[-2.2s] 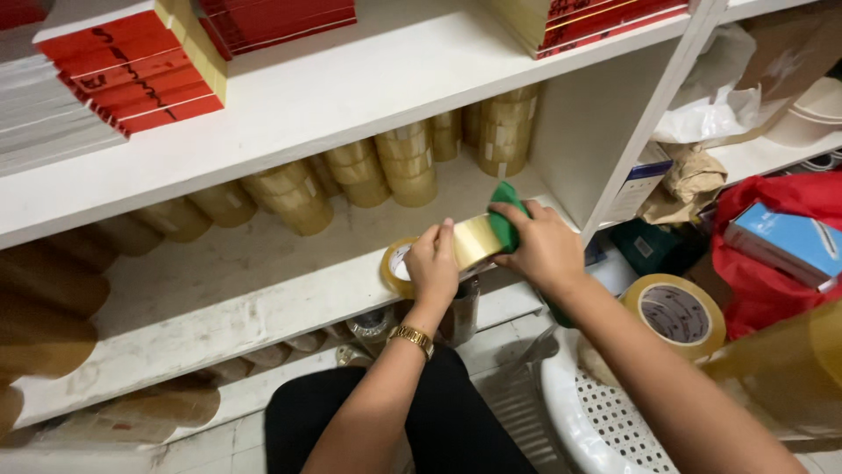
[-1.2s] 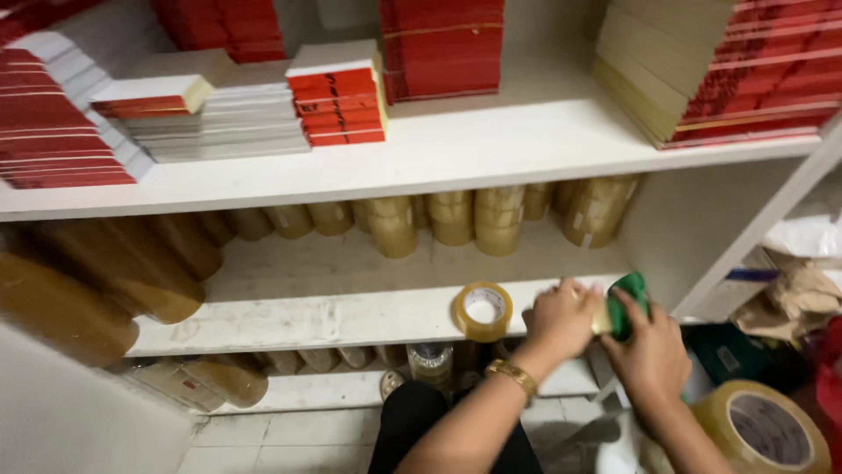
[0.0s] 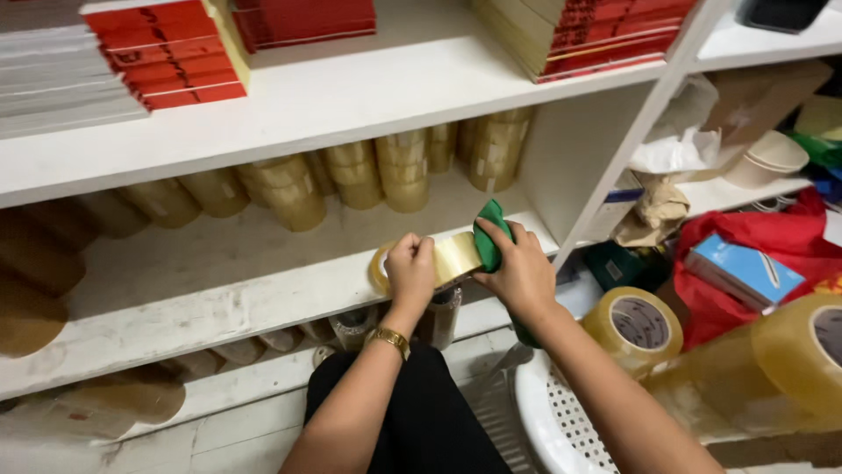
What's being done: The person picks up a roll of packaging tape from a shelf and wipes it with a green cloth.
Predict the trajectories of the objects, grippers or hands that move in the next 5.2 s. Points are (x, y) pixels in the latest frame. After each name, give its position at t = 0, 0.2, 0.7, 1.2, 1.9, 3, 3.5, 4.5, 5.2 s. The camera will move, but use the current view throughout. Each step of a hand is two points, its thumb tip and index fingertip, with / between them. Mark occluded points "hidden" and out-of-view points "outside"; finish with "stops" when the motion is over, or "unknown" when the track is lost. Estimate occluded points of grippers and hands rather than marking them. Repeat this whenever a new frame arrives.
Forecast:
green cloth: (491, 233) (484, 237) (515, 236) (514, 337) (460, 254) (502, 313) (484, 305) (485, 310) (477, 339)
roll of clear packaging tape: (455, 257) (451, 259) (482, 255) (484, 258) (437, 251) (455, 279) (439, 281) (390, 253) (401, 252)
left hand: (427, 244)/(428, 259) (431, 245)/(434, 260) (463, 244)/(464, 263) (449, 243)/(460, 265) (419, 239)/(432, 257) (445, 253)/(450, 257) (436, 258)/(436, 262) (417, 258)/(373, 239) (432, 268)/(390, 233)
right hand: (475, 288)/(479, 229) (477, 292)/(476, 234) (502, 281)/(506, 234) (494, 285)/(499, 272) (455, 298)/(452, 249) (517, 271)/(516, 262) (486, 289)/(508, 263) (480, 321)/(491, 294) (473, 340)/(484, 317)

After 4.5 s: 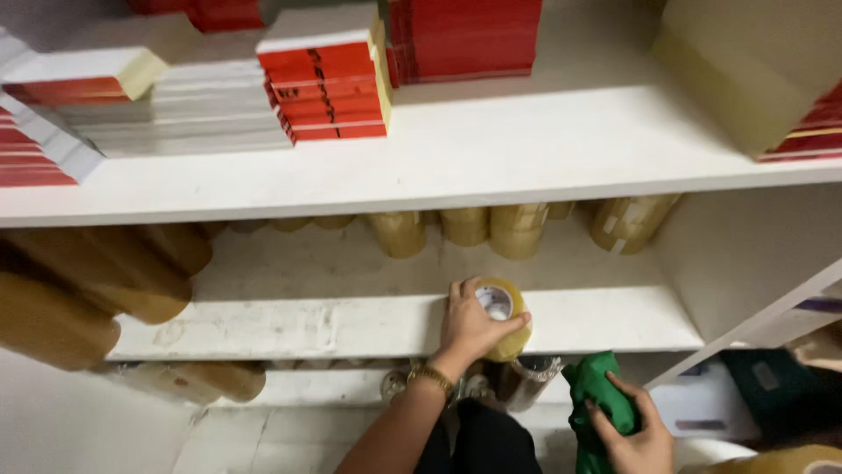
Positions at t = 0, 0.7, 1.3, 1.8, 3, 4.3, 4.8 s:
green cloth: (600, 402) (581, 429) outside outside (599, 353) (631, 376) (684, 447)
roll of clear packaging tape: outside outside outside outside (559, 363) (590, 379) (600, 372)
left hand: (530, 324)/(480, 288) (541, 335)/(497, 282) (700, 471)/(732, 440) outside (572, 405)/(562, 352) (605, 416)/(595, 375) (599, 383)/(580, 359)
right hand: (592, 414)/(610, 384) (577, 430)/(593, 404) outside outside (589, 405)/(583, 352) (620, 432)/(608, 376) (663, 391)/(660, 372)

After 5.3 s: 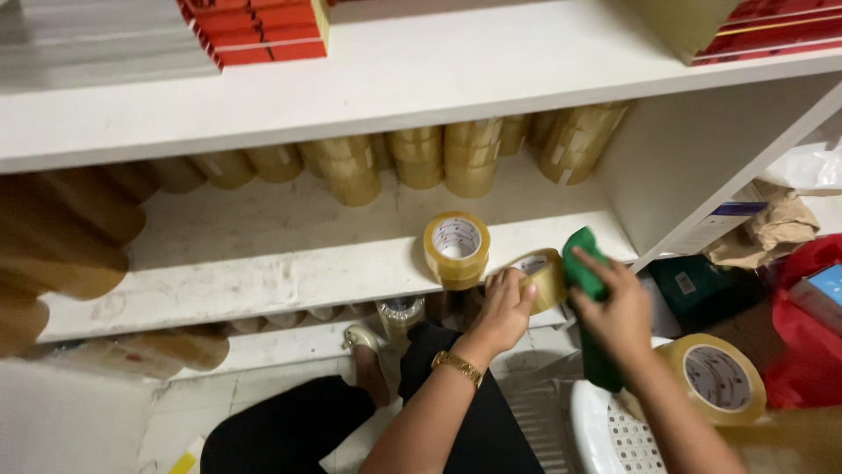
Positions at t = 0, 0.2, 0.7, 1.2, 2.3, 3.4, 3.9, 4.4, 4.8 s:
green cloth: (588, 283) (563, 266) (531, 266) (607, 333) (618, 297) (593, 284) (560, 357) (540, 305) (525, 292)
roll of clear packaging tape: (537, 279) (529, 289) (509, 283) (561, 285) (550, 275) (546, 292) (519, 265) (530, 264) (533, 265)
left hand: (536, 291)/(529, 288) (512, 261)/(510, 287) (489, 262)/(494, 285) (550, 272)/(522, 304) (522, 268)/(513, 288) (523, 279)/(513, 297) (470, 253)/(484, 250) (478, 255)/(505, 261) (480, 254)/(506, 265)
right hand: (573, 300)/(574, 259) (556, 310)/(551, 268) (533, 308)/(522, 263) (604, 291)/(600, 269) (602, 261)/(599, 236) (581, 290)/(573, 249) (564, 311)/(569, 294) (529, 343)/(532, 297) (531, 332)/(525, 283)

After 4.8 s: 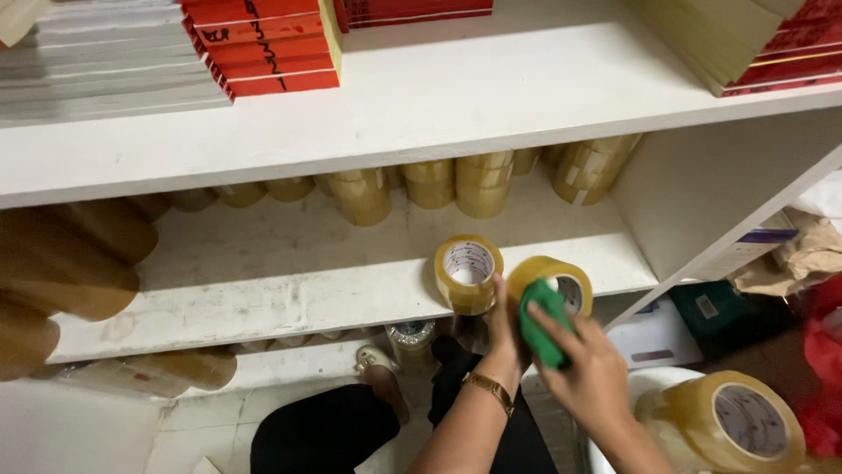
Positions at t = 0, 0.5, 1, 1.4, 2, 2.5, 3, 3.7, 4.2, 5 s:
green cloth: (543, 323) (623, 392) (602, 387) (592, 365) (604, 406) (596, 360) (651, 360) (675, 373) (564, 335) (546, 317)
roll of clear packaging tape: (551, 292) (566, 309) (559, 305) (546, 302) (579, 324) (591, 316) (574, 294) (594, 303) (563, 296) (465, 250)
left hand: (496, 280)/(522, 291) (525, 286)/(533, 298) (549, 286)/(552, 288) (527, 281)/(551, 294) (570, 307)/(569, 293) (564, 304)/(580, 305) (531, 282)/(558, 294) (552, 296)/(563, 299) (546, 294)/(549, 298) (485, 292)/(439, 237)
right hand: (550, 366)/(544, 314) (638, 362)/(640, 348) (603, 375)/(622, 338) (584, 339)/(593, 301) (598, 348)/(592, 333) (592, 363)/(589, 343) (576, 346)/(571, 322) (598, 358)/(592, 343) (557, 345)/(562, 329) (545, 338)/(538, 296)

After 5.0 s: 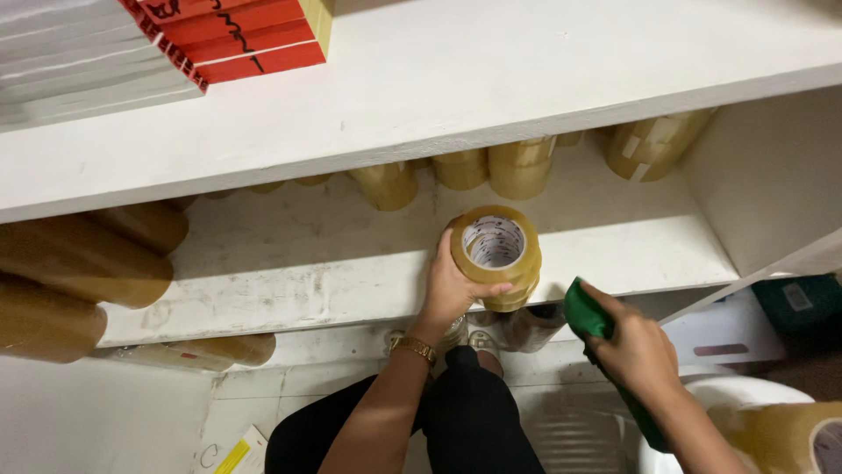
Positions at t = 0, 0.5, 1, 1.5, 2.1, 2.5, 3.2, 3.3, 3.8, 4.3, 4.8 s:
green cloth: (592, 320) (548, 313) (548, 325) (550, 333) outside outside (569, 339) (574, 323) (632, 324) (645, 342) (684, 401)
roll of clear packaging tape: (822, 445) (822, 445) (822, 445) (822, 445) (802, 422) (756, 392) (655, 353) (642, 348) (582, 324) (585, 335) (589, 332)
left hand: (518, 295)/(466, 229) (522, 299)/(469, 226) (517, 314)/(467, 253) (523, 343)/(475, 281) outside (770, 432)/(788, 430) (533, 325)/(543, 314) (530, 327)/(539, 317) (546, 318)/(557, 321) (551, 314)/(560, 347) (550, 316)/(554, 340)
right hand: (590, 344)/(583, 295) (552, 343)/(550, 286) (549, 344)/(541, 292) (550, 363)/(561, 315) outside outside (558, 394)/(554, 329) (567, 371)/(572, 316) (612, 351)/(628, 304) (627, 359)/(638, 315) (669, 357)/(671, 336)

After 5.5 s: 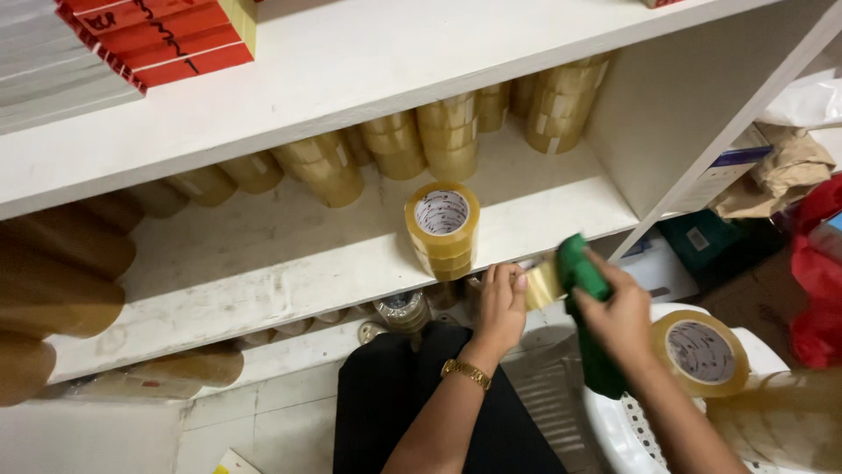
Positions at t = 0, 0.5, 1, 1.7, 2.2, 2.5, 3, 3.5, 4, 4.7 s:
green cloth: (585, 290) (581, 314) (558, 277) (573, 295) (545, 272) (573, 279) (588, 280) (564, 262) (564, 252) (602, 341)
roll of clear packaging tape: (541, 283) (524, 275) (528, 279) (519, 274) (520, 283) (525, 267) (521, 264) (516, 257) (520, 264) (540, 279)
left hand: (524, 278)/(524, 276) (491, 263)/(495, 285) (531, 278)/(528, 279) (512, 260)/(505, 281) (525, 277)/(524, 276) (499, 264)/(510, 272) (479, 258)/(501, 265) (469, 254)/(491, 260) (473, 253)/(492, 257) (489, 262)/(527, 278)
right hand: (573, 300)/(582, 257) (567, 290)/(575, 260) (553, 315)/(557, 268) (561, 288)/(569, 252) (546, 311)/(546, 264) (559, 279)/(566, 236) (569, 250)/(573, 225) (551, 267)/(568, 230) (563, 294)/(568, 242) (614, 312)/(620, 298)

